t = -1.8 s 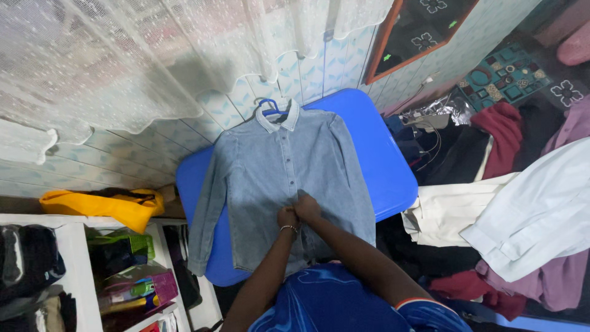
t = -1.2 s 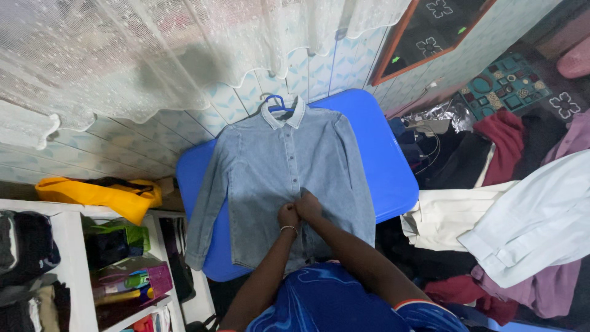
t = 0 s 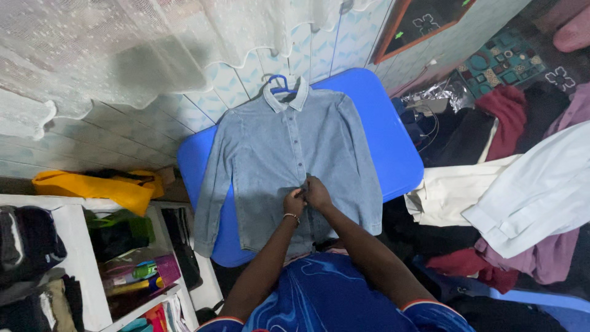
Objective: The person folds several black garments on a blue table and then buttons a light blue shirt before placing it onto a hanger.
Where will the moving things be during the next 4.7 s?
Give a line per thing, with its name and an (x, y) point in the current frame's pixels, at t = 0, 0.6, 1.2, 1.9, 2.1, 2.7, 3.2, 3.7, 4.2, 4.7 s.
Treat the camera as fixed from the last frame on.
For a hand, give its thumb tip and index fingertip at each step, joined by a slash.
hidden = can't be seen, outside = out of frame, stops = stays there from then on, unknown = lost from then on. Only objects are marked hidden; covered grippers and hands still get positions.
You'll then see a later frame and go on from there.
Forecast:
light blue denim shirt on a blue hanger: (297, 168) (297, 161) (296, 168) (305, 168) (309, 170) (309, 167) stops
left hand: (304, 191)/(306, 186) (298, 217)/(298, 209) (303, 207)/(299, 206) (313, 213)/(312, 212) (314, 214)/(313, 212) (315, 209)/(319, 213) (315, 212)/(314, 213) (314, 210)/(314, 210) (320, 210)/(323, 216) (315, 219)/(314, 219)
right hand: (299, 195)/(306, 183) (318, 214)/(319, 212) (312, 216)/(314, 211) (314, 218)/(317, 215) (313, 215)/(316, 216) (312, 212)/(314, 212) (312, 210)/(315, 211) (309, 205)/(318, 203) (313, 208)/(316, 207) (314, 213)/(317, 209)

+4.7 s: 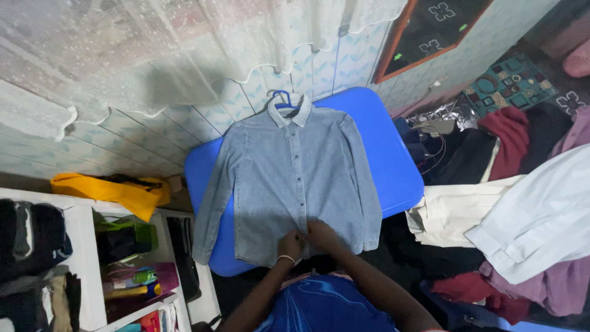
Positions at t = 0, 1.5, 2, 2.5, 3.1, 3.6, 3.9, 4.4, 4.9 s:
light blue denim shirt on a blue hanger: (297, 183) (294, 222) (296, 218) (285, 227) (278, 237) (280, 238) (284, 242) (273, 261) (180, 318)
left hand: (303, 236)/(302, 236) (238, 297)/(234, 298) (264, 273)/(259, 279) (291, 194)/(286, 172) (305, 186)/(306, 184) (297, 197)/(299, 194) (286, 203)/(287, 197) (234, 280)/(217, 268) outside
right hand: (302, 230)/(306, 226) (346, 206)/(348, 196) (345, 189)/(348, 183) (348, 207)/(346, 198) (323, 225)/(306, 203) (344, 218)/(352, 210) (337, 216)/(344, 208) (300, 218)/(304, 211) (180, 250)/(183, 243)

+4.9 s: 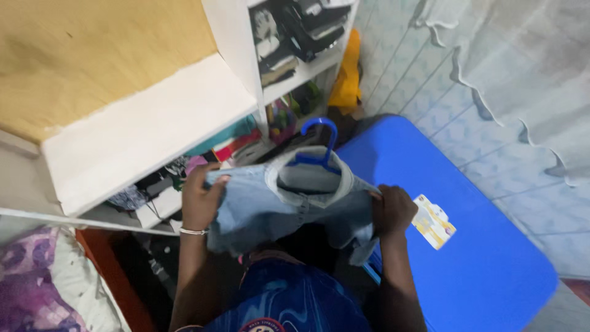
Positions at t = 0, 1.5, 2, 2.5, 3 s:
light blue denim shirt on a blue hanger: (297, 210) outside outside stops
left hand: (231, 178)/(220, 166) (157, 35)/(137, 11) (215, 114)/(210, 95) (260, 188)/(264, 171) (301, 327)/(313, 308)
right hand: (372, 190)/(379, 190) outside (325, 115)/(338, 98) (304, 280)/(308, 277) outside

